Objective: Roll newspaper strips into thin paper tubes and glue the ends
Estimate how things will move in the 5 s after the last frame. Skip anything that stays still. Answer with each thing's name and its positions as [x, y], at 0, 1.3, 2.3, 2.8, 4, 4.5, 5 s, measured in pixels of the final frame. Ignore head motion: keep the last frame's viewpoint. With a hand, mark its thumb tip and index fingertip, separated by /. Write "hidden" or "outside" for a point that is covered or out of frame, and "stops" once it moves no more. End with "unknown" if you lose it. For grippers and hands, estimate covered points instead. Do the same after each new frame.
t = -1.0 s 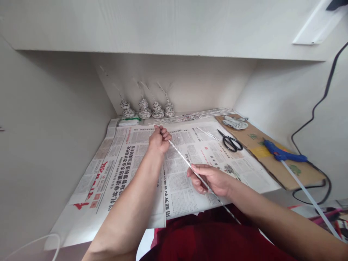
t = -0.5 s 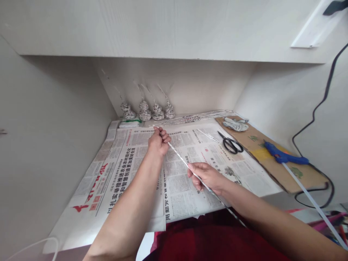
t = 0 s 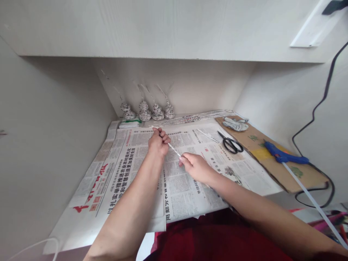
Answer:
thin rolled newspaper tube: [184, 160] [182, 152] [180, 150] [197, 164] [208, 168] [204, 166] [200, 166]
left hand: [155, 126]/[161, 130] [158, 128]/[164, 130] [162, 128]/[168, 131] [167, 127]/[172, 130] [179, 131]/[183, 131] [181, 133]/[185, 132] [180, 134]/[182, 133]
right hand: [181, 158]/[183, 165] [176, 151]/[179, 154] [178, 148]/[181, 155] [182, 144]/[182, 153] [191, 144]/[192, 153] [190, 145]/[192, 154] [184, 142]/[185, 151]

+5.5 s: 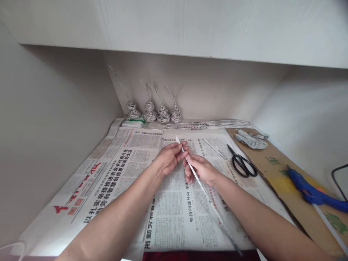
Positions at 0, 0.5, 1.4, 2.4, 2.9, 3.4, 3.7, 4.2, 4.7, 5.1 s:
thin rolled newspaper tube: [202, 187] [211, 197] [211, 200] [219, 216] [220, 218] [220, 219] [220, 217] [220, 217] [223, 218] [226, 227]
blue hot glue gun: [308, 193] [308, 193] [308, 193] hidden [249, 186] [241, 184] [240, 185] [241, 189] [262, 177] [320, 198]
left hand: [182, 146]/[185, 144] [198, 158]/[201, 155] [193, 157]/[193, 156] [198, 160]/[194, 157] [207, 167]/[204, 161] [208, 168]/[206, 163] stops
right hand: [188, 154]/[186, 163] [191, 155]/[192, 153] [196, 152]/[195, 154] unknown

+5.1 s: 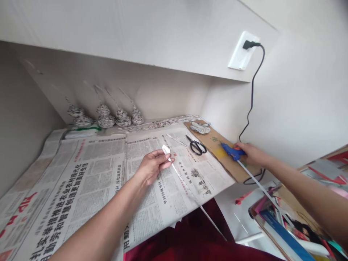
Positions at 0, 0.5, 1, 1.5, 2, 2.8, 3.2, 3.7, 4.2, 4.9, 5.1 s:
thin rolled newspaper tube: [189, 191] [186, 186] [187, 184] [188, 183] [176, 167] [183, 182] [185, 183] [173, 169] [165, 153] [172, 164] [173, 164]
left hand: [170, 156]/[168, 152] [169, 155]/[168, 151] [167, 153]/[166, 150] [167, 151]/[165, 151] [166, 152]/[164, 150] [166, 150]/[164, 149] [165, 149]/[164, 149] [141, 139]/[145, 140] [161, 146]/[161, 149] [165, 151]/[167, 150] [166, 151]/[167, 151]
right hand: [240, 155]/[233, 149] [212, 153]/[209, 152] [173, 166]/[176, 174] [174, 165]/[174, 174] [172, 166]/[176, 175] [173, 164]/[173, 175] [174, 164]/[173, 176] [173, 170]/[172, 174] [180, 164]/[179, 163] [178, 166]/[178, 177] [175, 166]/[175, 174]

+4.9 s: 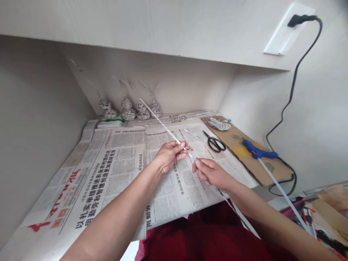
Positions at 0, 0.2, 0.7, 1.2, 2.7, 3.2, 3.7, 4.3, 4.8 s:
thin rolled newspaper tube: [191, 157] [192, 158] [190, 155] [193, 160] [195, 165] [191, 158] [206, 177] [200, 172] [207, 179]
left hand: [185, 144]/[186, 144] [186, 144]/[187, 145] [183, 141]/[186, 143] [181, 140]/[185, 142] [182, 140]/[185, 142] [180, 138]/[183, 141] [176, 136]/[180, 139] stops
right hand: [198, 161]/[197, 171] [195, 160]/[194, 167] [192, 158]/[194, 165] [193, 157]/[194, 169] [191, 155]/[191, 165] [190, 155]/[192, 163] [191, 157]/[193, 169] [189, 157]/[193, 165] [190, 154]/[192, 165]

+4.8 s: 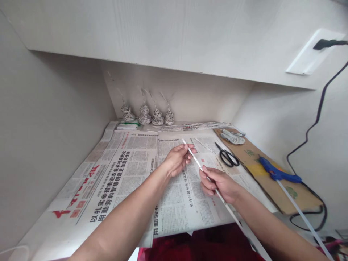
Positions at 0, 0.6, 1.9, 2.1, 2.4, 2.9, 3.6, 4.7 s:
thin rolled newspaper tube: [219, 194] [218, 194] [213, 190] [214, 193] [239, 181] [220, 129] hidden hidden
left hand: [190, 145]/[193, 147] [188, 142]/[190, 145] [180, 137]/[182, 140] [173, 136]/[175, 138] [164, 137]/[169, 135] [177, 142]/[180, 144] [159, 133]/[163, 138] [112, 147]/[105, 150]
right hand: [203, 165]/[204, 178] [202, 166]/[205, 178] [199, 173]/[198, 181] [207, 178]/[206, 191] [233, 172]/[235, 183] [211, 122]/[207, 126] [183, 144]/[181, 146] [183, 144]/[181, 146]

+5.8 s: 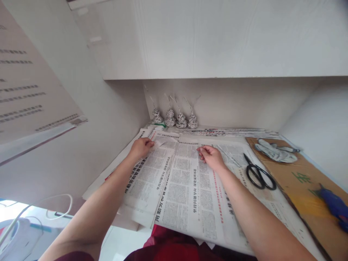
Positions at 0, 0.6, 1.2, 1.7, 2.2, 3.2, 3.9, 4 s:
flat newspaper strip: [142, 151] [151, 151] [154, 152] [165, 145] [158, 154] [158, 154] [159, 152] [161, 149]
left hand: [153, 143]/[152, 146] [156, 150]/[154, 149] [158, 145]/[157, 146] [202, 147]/[203, 147] [278, 157]/[284, 149] [233, 144]/[220, 145] [201, 149]/[191, 151] [202, 148]/[193, 149]

